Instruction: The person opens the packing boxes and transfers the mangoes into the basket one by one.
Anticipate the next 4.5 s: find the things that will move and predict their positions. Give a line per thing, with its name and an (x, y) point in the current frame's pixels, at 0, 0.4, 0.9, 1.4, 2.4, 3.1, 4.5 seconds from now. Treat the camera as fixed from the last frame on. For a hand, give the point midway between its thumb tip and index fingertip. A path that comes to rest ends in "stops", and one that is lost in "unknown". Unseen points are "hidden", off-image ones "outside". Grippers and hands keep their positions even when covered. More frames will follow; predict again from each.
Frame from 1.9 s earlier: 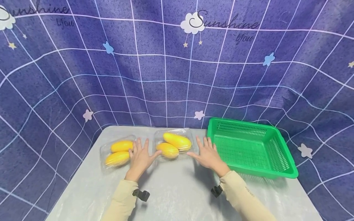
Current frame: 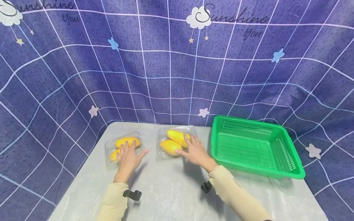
left hand: (137, 145) (135, 145) (130, 146) (126, 146) (112, 148) (108, 150) (105, 153)
right hand: (177, 141) (174, 141) (169, 142) (161, 144) (150, 148) (141, 148) (130, 145)

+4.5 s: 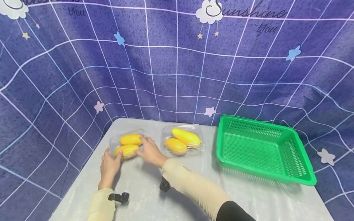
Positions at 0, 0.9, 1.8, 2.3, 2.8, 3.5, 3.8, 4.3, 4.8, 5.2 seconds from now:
clear plastic clamshell box with two mangoes: (128, 145) (129, 145) (129, 145) (129, 143) (130, 140) (134, 136) (138, 136) (147, 138) (158, 144) (167, 148)
left hand: (110, 150) (109, 150) (108, 150) (107, 149) (108, 146) (112, 141) (116, 142) (124, 143) (136, 149) (145, 153)
right hand: (134, 143) (138, 144) (138, 144) (138, 142) (139, 138) (145, 135) (150, 135) (160, 139) (173, 146) (182, 152)

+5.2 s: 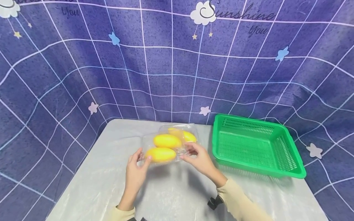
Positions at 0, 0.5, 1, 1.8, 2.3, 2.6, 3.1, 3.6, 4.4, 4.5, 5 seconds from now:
clear plastic clamshell box with two mangoes: (164, 147) (170, 153) (175, 159) (179, 165) (180, 166) stops
left hand: (142, 152) (150, 157) (155, 161) (161, 168) (161, 169) (161, 170) (161, 171) (160, 171) (158, 175) (158, 176) (160, 183)
right hand: (178, 150) (186, 158) (191, 165) (195, 172) (194, 174) (194, 176) (194, 177) (195, 178) (198, 181) stops

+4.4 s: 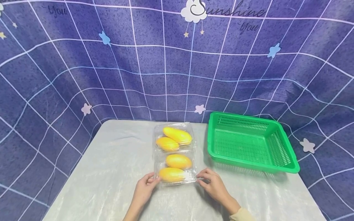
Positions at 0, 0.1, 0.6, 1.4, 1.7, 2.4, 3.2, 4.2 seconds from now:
left hand: (153, 175) (153, 176) (156, 183) (165, 186) (169, 185) (180, 184) (183, 183) (184, 183)

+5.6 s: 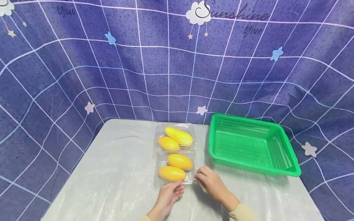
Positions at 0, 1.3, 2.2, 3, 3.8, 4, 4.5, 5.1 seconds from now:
left hand: (179, 182) (172, 182) (172, 182) (171, 183) (168, 182) stops
right hand: (191, 178) (190, 180) (179, 178) (172, 176) (169, 176) (169, 176) (167, 164) (171, 150)

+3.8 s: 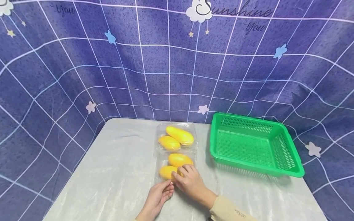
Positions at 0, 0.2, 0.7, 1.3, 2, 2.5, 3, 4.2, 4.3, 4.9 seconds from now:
left hand: (169, 181) (168, 181) (169, 183) (168, 183) (164, 182) (158, 179) (155, 173) (155, 177) (155, 177) (155, 174)
right hand: (170, 176) (169, 176) (168, 164) (171, 150) (172, 151) (176, 149) (182, 147) (183, 137) (183, 136) (184, 134)

